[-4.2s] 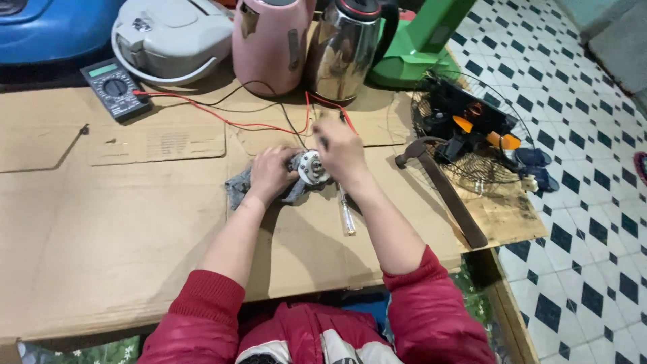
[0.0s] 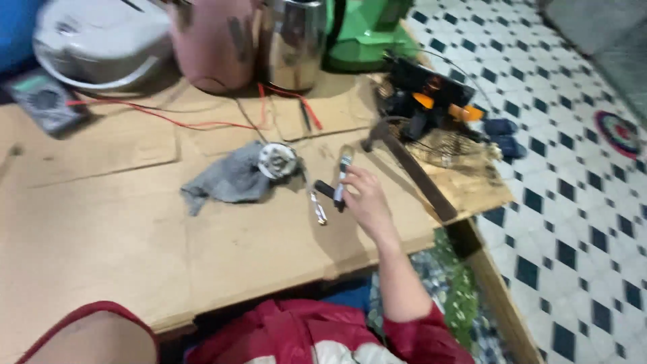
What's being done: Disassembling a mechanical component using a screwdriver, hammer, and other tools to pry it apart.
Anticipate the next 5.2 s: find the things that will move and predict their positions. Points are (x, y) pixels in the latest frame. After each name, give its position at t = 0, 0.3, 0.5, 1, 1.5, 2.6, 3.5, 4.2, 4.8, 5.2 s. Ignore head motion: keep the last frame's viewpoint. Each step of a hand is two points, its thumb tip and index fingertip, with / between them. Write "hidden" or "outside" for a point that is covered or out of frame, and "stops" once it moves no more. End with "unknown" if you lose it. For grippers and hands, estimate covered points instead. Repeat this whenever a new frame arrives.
small brush with black and white handle: (343, 178) (340, 173) (335, 172) (273, 148) (276, 137) (319, 172) (288, 135) (264, 142) (299, 172) (311, 161)
right hand: (347, 191)/(341, 184) (342, 187)/(326, 180) (336, 184)/(327, 177) (268, 153)/(264, 148) (268, 142)/(263, 138) (312, 163)/(311, 164) (283, 131)/(278, 132) (256, 144)/(251, 141) (281, 169)/(278, 163) (304, 156)/(304, 151)

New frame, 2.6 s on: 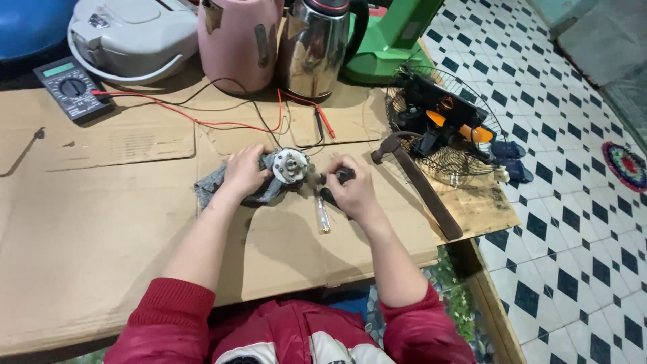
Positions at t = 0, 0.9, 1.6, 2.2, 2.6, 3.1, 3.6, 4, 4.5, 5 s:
small brush with black and white handle: (335, 178) (309, 140) (285, 146) (317, 177) (329, 167) (325, 156) (297, 133) (316, 141) (315, 191) (297, 189)
right hand: (329, 169)/(328, 170) (304, 137)/(300, 137) (277, 147)/(273, 144) (300, 173)/(297, 167) (322, 162)/(323, 157) (324, 147)/(323, 146) (288, 132)/(286, 126) (308, 134)/(306, 129) (309, 185)/(306, 186) (287, 187)/(283, 188)

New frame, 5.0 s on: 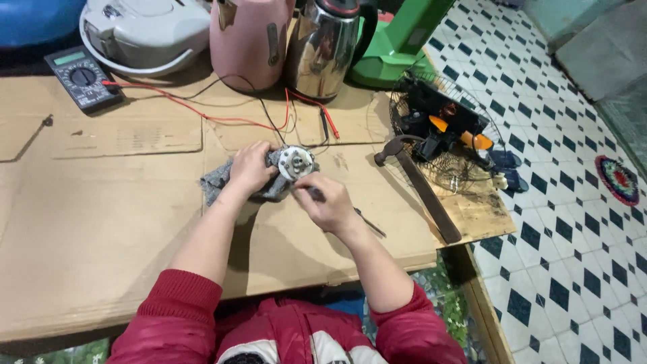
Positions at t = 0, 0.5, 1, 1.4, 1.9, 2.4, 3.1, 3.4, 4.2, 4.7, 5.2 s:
small brush with black and white handle: (307, 188) (308, 136) (301, 153) (316, 133) (336, 157) (346, 166) (298, 160) (292, 140) (341, 154) (325, 193) (316, 186)
right hand: (298, 186)/(294, 186) (299, 133)/(296, 131) (291, 150)/(289, 144) (303, 130)/(302, 124) (326, 154)/(322, 151) (331, 162)/(327, 159) (293, 155)/(292, 154) (283, 133)/(281, 130) (337, 149)/(334, 148) (319, 188)/(317, 188) (302, 182)/(301, 181)

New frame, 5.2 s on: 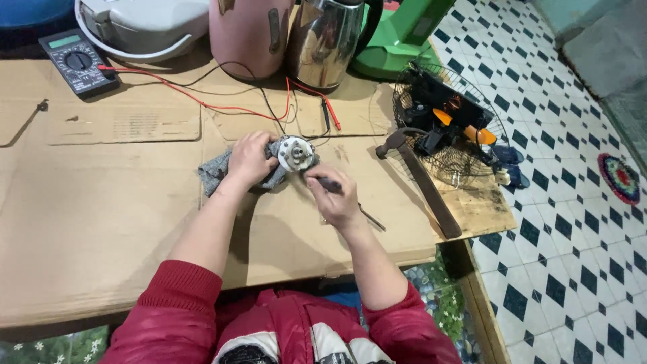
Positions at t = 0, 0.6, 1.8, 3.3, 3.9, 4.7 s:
small brush with black and white handle: (321, 180) (307, 129) (348, 177) (350, 161) (309, 129) (301, 137)
left hand: (276, 161)/(276, 141) (277, 160)/(275, 140) (274, 160)/(275, 139) (282, 162)/(290, 142) (279, 162)/(283, 140) (281, 160)/(283, 140)
right hand: (307, 176)/(306, 174) (293, 126)/(291, 125) (347, 170)/(344, 170) (353, 153)/(351, 152) (300, 120)/(301, 117) (289, 130)/(289, 129)

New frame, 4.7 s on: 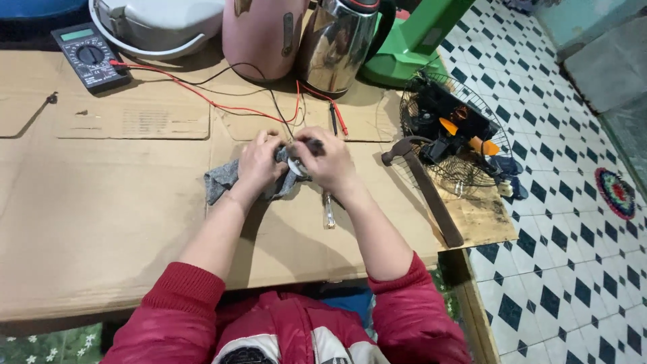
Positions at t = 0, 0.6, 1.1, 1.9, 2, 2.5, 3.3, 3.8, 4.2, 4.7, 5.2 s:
small brush with black and white handle: (306, 147) (330, 138) (350, 142) (346, 162) (348, 165) (331, 170) (383, 182) (367, 200) stops
claw hammer with wooden handle: (425, 187) (425, 187) (425, 187) (425, 187) (425, 187) (425, 187) (425, 187) (428, 183) (405, 189) (358, 184) (351, 170)
right hand: (295, 140)/(296, 139) (324, 131)/(324, 129) (348, 140)/(344, 139) (341, 157)/(341, 157) (338, 160)/(337, 162) (319, 170)/(316, 170) (381, 189)/(374, 180) (417, 189)/(425, 175) (388, 183)/(399, 164) (341, 180)/(348, 177) (336, 163)/(343, 164)

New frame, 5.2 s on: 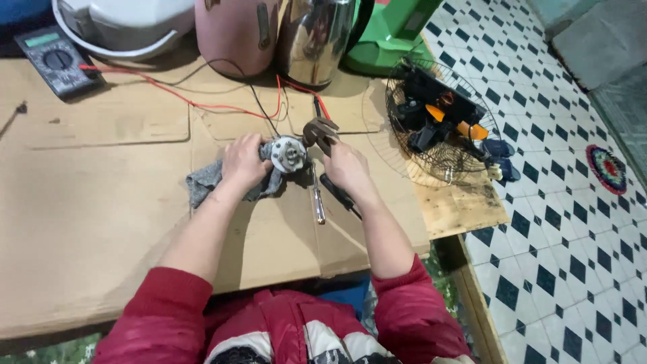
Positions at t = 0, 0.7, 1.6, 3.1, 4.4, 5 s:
claw hammer with wooden handle: (338, 162) (326, 152) (322, 125) (352, 199) (338, 161) (334, 175)
right hand: (323, 156)/(330, 156) (303, 144)/(314, 141) (304, 138)/(305, 129) (323, 191)/(321, 180) (313, 155)/(319, 149) (303, 175)/(298, 163)

